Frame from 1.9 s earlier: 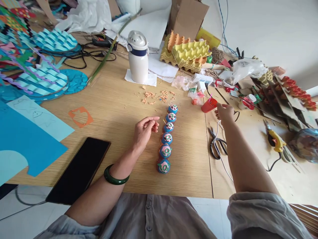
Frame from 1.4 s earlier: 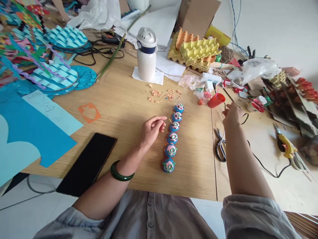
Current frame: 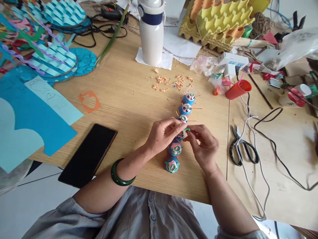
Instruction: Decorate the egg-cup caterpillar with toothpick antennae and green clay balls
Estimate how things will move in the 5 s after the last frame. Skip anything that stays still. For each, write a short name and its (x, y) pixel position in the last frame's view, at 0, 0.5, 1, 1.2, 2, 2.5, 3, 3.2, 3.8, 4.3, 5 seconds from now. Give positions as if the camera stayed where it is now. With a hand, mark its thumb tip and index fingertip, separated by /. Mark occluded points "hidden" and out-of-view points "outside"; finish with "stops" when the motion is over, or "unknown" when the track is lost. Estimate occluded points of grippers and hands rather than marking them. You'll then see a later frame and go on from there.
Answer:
left hand: (187, 125)/(185, 130) (186, 124)/(182, 135) (188, 129)/(186, 133) (187, 129)/(186, 132) (180, 120)/(185, 120) (188, 132)/(191, 128) (188, 130)/(192, 121) (188, 130)/(193, 126) (187, 127)/(191, 123) (191, 128)/(188, 132) (188, 125)/(185, 128)
right hand: (187, 135)/(185, 128) (186, 135)/(185, 129) (187, 135)/(184, 129) (186, 134)/(186, 131) (193, 126)/(186, 128) (191, 128)/(186, 141) (191, 129)/(188, 132) (190, 129)/(188, 131) (191, 129)/(189, 130) (188, 132)/(186, 125) (190, 132)/(186, 123)

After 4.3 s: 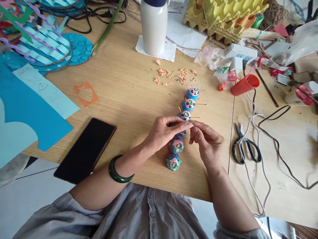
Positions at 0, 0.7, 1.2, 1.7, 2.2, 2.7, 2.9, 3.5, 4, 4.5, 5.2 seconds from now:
left hand: (196, 125)/(191, 129) (193, 122)/(188, 125) (190, 116)/(186, 131) (192, 121)/(186, 135) (191, 119)/(195, 125) (194, 125)/(192, 125) (193, 125)/(191, 126) (192, 122)/(191, 121) stops

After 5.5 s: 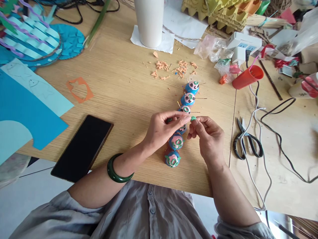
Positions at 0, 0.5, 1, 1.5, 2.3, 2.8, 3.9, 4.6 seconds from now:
small green clay piece: (193, 118) (193, 119) (191, 120) (191, 119) (191, 119) (190, 121) (191, 120) (199, 113)
left hand: (191, 116)/(190, 118) (190, 119)/(190, 121) (193, 118)/(189, 119) (191, 120)/(189, 120) (193, 121)/(190, 120) (192, 116)/(189, 119) (190, 114)/(191, 116) (186, 111)/(189, 116)
right hand: (193, 120)/(192, 124) (191, 121)/(190, 125) (190, 121)/(189, 122) (192, 120)/(190, 125) (196, 118)/(193, 118) (192, 120)/(192, 123) (193, 119)/(191, 123) (202, 109)/(202, 117)

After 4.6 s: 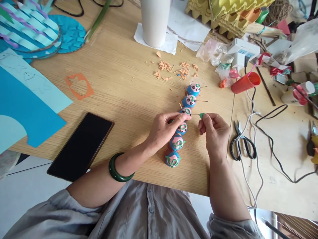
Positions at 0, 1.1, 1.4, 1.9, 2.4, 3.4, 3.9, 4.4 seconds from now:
small green clay piece: hidden hidden hidden (190, 122) (196, 124) (194, 122) (195, 122) hidden
left hand: (188, 113)/(191, 118) (189, 112)/(193, 116) (180, 113)/(189, 106) (198, 125)/(204, 99) (198, 127)/(199, 123) (181, 111)/(182, 111) (194, 119)/(192, 129) (198, 123)/(191, 130)
right hand: (204, 112)/(202, 119) (199, 110)/(197, 117) (215, 110)/(207, 114) (187, 129)/(190, 125) (193, 127)/(193, 127) (193, 125)/(192, 123) (194, 125)/(191, 121) (193, 128)/(189, 118)

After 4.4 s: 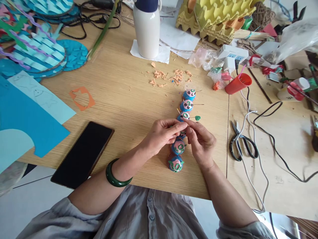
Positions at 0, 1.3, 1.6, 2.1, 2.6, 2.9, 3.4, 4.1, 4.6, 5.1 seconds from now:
left hand: (191, 124)/(186, 131) (190, 125)/(189, 127) (187, 125)/(187, 128) (188, 125)/(190, 129) (188, 126)/(187, 123) (185, 126)/(183, 124) (187, 126)/(181, 127) (186, 131)/(180, 134) (190, 130)/(178, 135) (191, 131)/(182, 132)
right hand: (187, 129)/(183, 120) (189, 125)/(188, 123) (190, 124)/(186, 119) (188, 125)/(188, 124) (188, 126)/(184, 125) (187, 128)/(183, 124) (190, 127)/(183, 120) (186, 129)/(182, 127) (188, 130)/(185, 129) (189, 132)/(180, 127)

